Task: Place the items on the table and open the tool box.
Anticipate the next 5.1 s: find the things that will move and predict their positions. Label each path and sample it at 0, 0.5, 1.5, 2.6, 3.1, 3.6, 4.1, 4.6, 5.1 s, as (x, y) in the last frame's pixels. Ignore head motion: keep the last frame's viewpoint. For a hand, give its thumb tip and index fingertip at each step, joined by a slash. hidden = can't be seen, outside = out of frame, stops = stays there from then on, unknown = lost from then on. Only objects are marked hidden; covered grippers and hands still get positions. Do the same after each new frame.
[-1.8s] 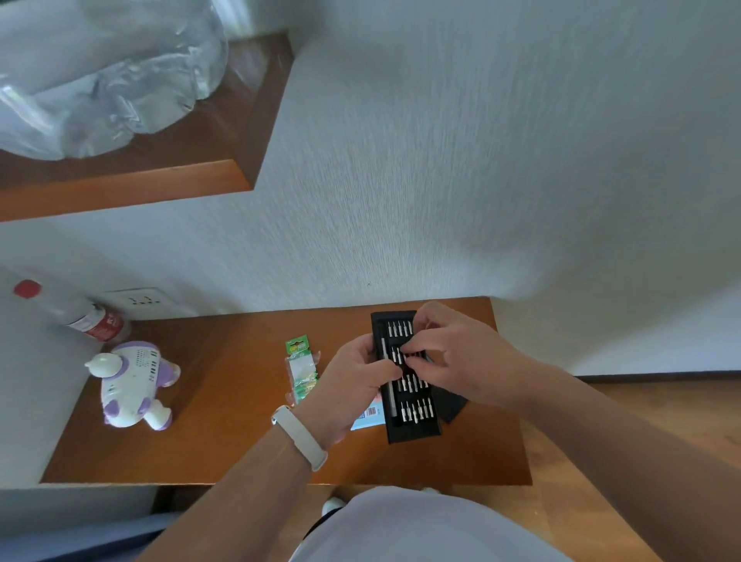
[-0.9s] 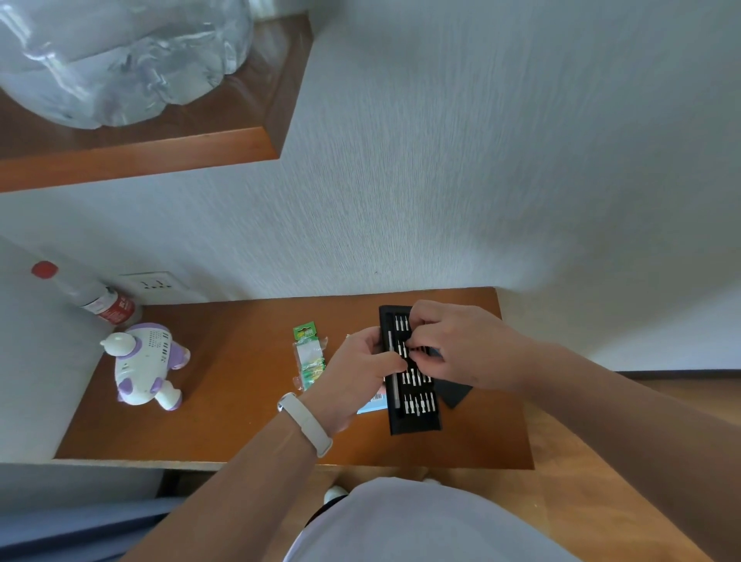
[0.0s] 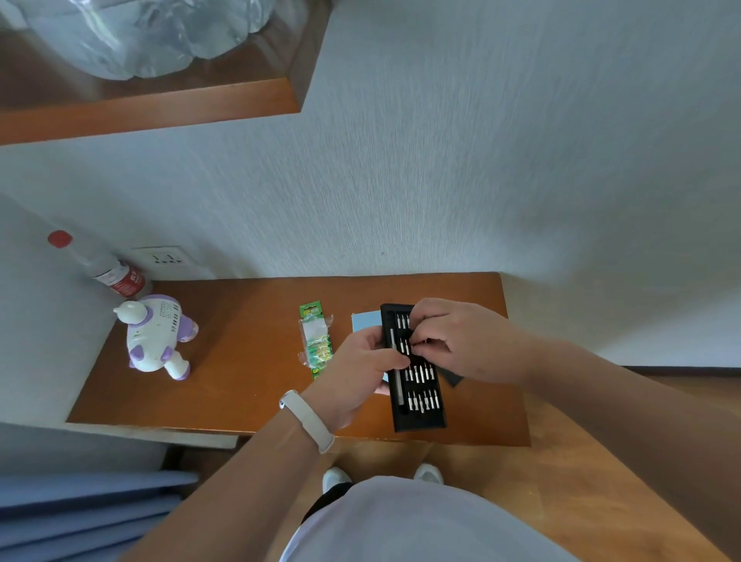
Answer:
black screwdriver bit tray: (413, 367) (414, 373) (415, 354) (347, 321) (302, 314) (266, 322) (259, 334) (255, 331) (260, 336)
silver screwdriver handle: (397, 367) (397, 372) (398, 351) (325, 319) (277, 311) (238, 322) (228, 342) (221, 340) (222, 344)
left hand: (405, 363)/(414, 341) (405, 368)/(415, 349) (407, 348)/(417, 328) (330, 314)/(345, 295) (280, 306)/(289, 281) (240, 313)/(237, 284) (232, 327)/(231, 303) (223, 324)/(224, 304) (232, 324)/(223, 313)
right hand: (415, 344)/(409, 345) (417, 353)/(418, 357) (416, 336)/(411, 331) (370, 299)/(368, 301) (292, 293)/(285, 294) (255, 302)/(245, 301) (245, 314)/(243, 315) (243, 312)/(238, 314) (247, 316)/(247, 319)

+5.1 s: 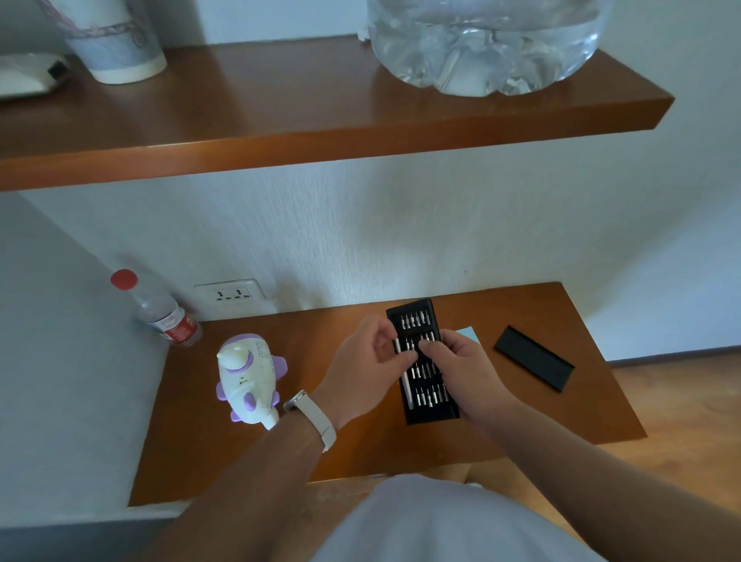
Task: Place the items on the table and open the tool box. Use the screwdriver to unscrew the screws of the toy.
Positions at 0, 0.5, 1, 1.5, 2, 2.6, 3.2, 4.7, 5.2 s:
black screwdriver bit tray: (423, 362) (412, 367) (383, 379) (366, 381) stops
silver screwdriver handle: (404, 373) (395, 382) (331, 404) (317, 419) (323, 412) (357, 389) (389, 375) (391, 359) (393, 372)
small screwdriver bit: hidden hidden hidden hidden hidden hidden (424, 350) (410, 352) (412, 368)
left hand: (413, 351)/(398, 340) (396, 358)/(398, 363) (328, 375)/(337, 374) (308, 394)/(319, 389) (316, 386)/(327, 382) (354, 359)/(366, 357) (391, 344)/(403, 344) (402, 353)/(411, 345) (406, 366)/(412, 363)
right hand: (421, 341)/(414, 345) (409, 347)/(403, 355) (376, 364)/(378, 378) (363, 367)/(377, 380) (382, 378)/(376, 385) (401, 361)/(394, 348) (424, 353)/(410, 347) (410, 351)/(410, 353) (415, 365)/(416, 373)

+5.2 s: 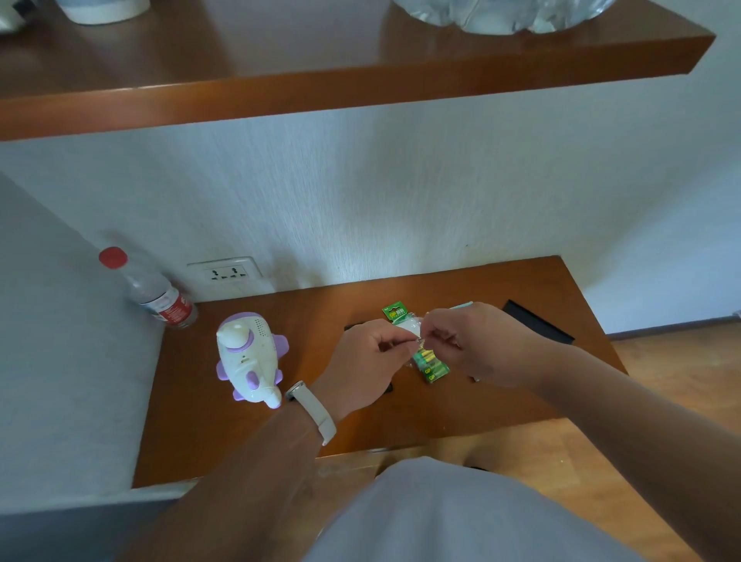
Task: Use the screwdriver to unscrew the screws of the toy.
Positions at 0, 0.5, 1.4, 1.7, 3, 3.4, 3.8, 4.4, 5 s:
silver screwdriver handle: (401, 344) (433, 335) (496, 317) (491, 330) (261, 332) (271, 335) (263, 341) (219, 294) (174, 320)
small screwdriver bit: (421, 340) (454, 328) (519, 307) (483, 292) (245, 308) (257, 313) (250, 321) (203, 264) (126, 305)
white and purple toy: (250, 357) (250, 357) (250, 357) (250, 357) (251, 356) (258, 360) (252, 361) (210, 313) (154, 300)
left hand: (415, 338)/(420, 336) (450, 326)/(457, 326) (513, 307)/(520, 309) (487, 304)/(496, 298) (219, 352)/(211, 344) (239, 362)/(246, 353) (236, 356)/(239, 344) (185, 314)/(190, 294) (109, 307)/(111, 274)
right hand: (424, 336)/(424, 344) (455, 324)/(453, 330) (521, 307)/(528, 304) (489, 324)/(485, 325) (257, 330)/(250, 345) (268, 336)/(260, 346) (262, 341)/(255, 353) (217, 296)/(210, 312) (157, 315)/(164, 335)

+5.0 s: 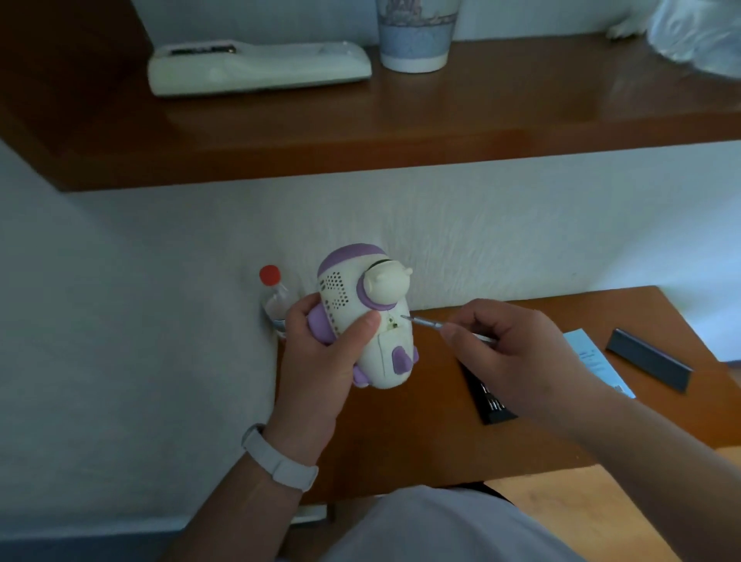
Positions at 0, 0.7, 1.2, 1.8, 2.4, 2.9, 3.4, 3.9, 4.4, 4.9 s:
silver screwdriver handle: (461, 333) (447, 333) (447, 338) (478, 317) (501, 285) (486, 281) (484, 286) (478, 284) (481, 278) (483, 284)
small screwdriver bit: (406, 317) (394, 327) (398, 333) (427, 314) (457, 280) (446, 280) (443, 285) (438, 283) (440, 277) (441, 283)
white and purple toy: (365, 315) (345, 314) (350, 318) (385, 298) (429, 257) (414, 262) (414, 265) (407, 268) (408, 260) (411, 266)
left hand: (383, 319)/(336, 289) (378, 323)/(323, 285) (380, 330)/(321, 291) (408, 311)/(348, 273) (445, 281)/(392, 245) (431, 284)/(388, 251) (435, 283)/(390, 253) (423, 289)/(385, 258) (427, 279)/(385, 249) (427, 284)/(388, 255)
right hand: (444, 327)/(445, 346) (428, 334)/(437, 349) (426, 334)/(464, 366) (448, 318)/(474, 328) (479, 272)/(502, 301) (466, 262)/(487, 293) (459, 283)/(482, 287) (459, 276)/(496, 297) (461, 267)/(491, 294) (462, 291)/(481, 287)

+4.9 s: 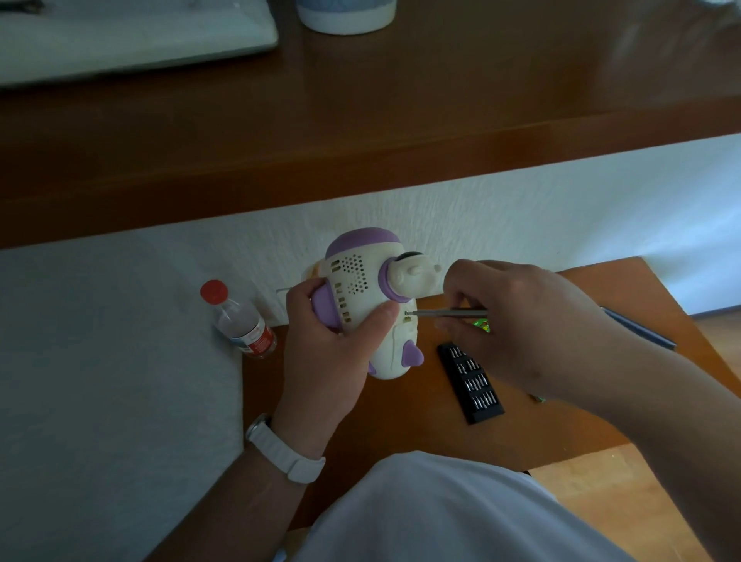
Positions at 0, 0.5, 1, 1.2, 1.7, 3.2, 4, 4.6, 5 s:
silver screwdriver handle: (461, 313) (465, 314) (468, 317) (468, 319) (463, 321) (445, 393) (444, 395) hidden hidden
small screwdriver bit: (410, 313) (414, 314) (415, 318) (414, 320) (411, 322) (432, 371) (425, 378) hidden hidden
white and purple toy: (368, 302) (370, 302) (371, 305) (371, 307) (369, 308) (345, 372) (345, 380) (361, 357) (353, 356)
left hand: (394, 310)/(343, 277) (400, 310)/(345, 272) (399, 314)/(343, 271) (401, 319)/(342, 275) (396, 317)/(340, 275) (362, 379)/(313, 347) (360, 388)/(314, 359) (386, 366)/(323, 334) (387, 366)/(316, 331)
right hand: (436, 321)/(459, 316) (431, 308)/(470, 313) (442, 301)/(493, 331) (437, 314)/(479, 323) (440, 307)/(495, 334) (438, 389)/(445, 397) (439, 384)/(452, 386) (404, 368)/(408, 372) (394, 363)/(396, 368)

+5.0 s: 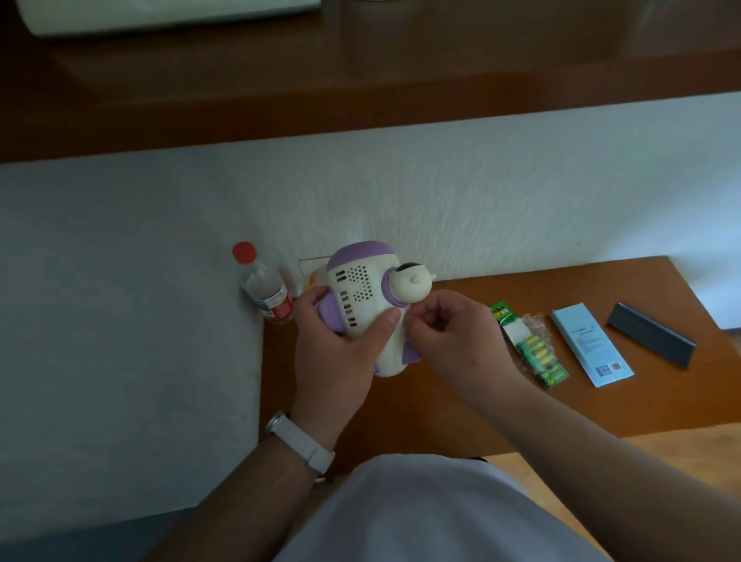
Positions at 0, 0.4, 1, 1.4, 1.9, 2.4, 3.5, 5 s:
white and purple toy: (367, 307) (373, 308) (377, 307) (380, 313) (373, 310) (375, 312) (384, 326) (442, 316)
left hand: (397, 315)/(335, 285) (404, 318)/(340, 283) (407, 317)/(346, 284) (404, 320)/(349, 292) (398, 317)/(346, 290) (397, 320)/(347, 292) (397, 329)/(357, 306) (469, 339)/(414, 290)
right hand: (405, 317)/(406, 321) (411, 319)/(411, 324) (414, 318)/(416, 325) (417, 324)/(418, 330) (412, 320)/(410, 323) (410, 324)/(412, 328) (418, 336)/(418, 341) (474, 344)/(459, 318)

